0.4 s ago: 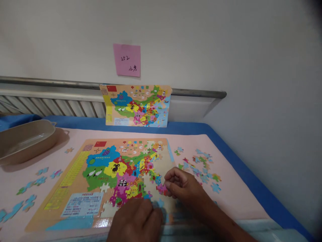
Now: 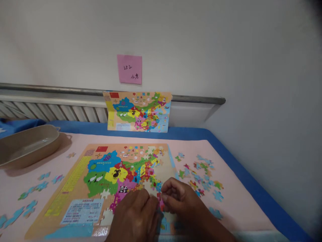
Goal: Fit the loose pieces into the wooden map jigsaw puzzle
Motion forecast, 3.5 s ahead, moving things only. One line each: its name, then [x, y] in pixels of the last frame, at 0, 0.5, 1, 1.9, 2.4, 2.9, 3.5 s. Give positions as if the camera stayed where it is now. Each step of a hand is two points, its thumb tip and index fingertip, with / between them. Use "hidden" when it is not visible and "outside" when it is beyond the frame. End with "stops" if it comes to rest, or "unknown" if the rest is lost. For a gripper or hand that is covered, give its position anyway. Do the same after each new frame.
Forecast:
pink jigsaw piece: [162, 202] [161, 209] [154, 193] [155, 191] [155, 191] [154, 190] [156, 191]
left hand: [154, 205]/[156, 206] [152, 208]/[155, 211] [149, 191]/[148, 198] [150, 187]/[148, 194] [147, 188]/[147, 196] [158, 229]/[159, 221] [157, 217]/[157, 211]

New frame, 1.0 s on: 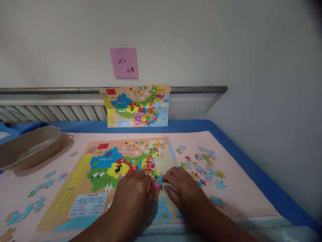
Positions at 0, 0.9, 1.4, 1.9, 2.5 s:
left hand: [149, 184]/[149, 191] [150, 181]/[149, 187] [148, 182]/[148, 189] [160, 220]/[160, 213] [159, 209]/[159, 203]

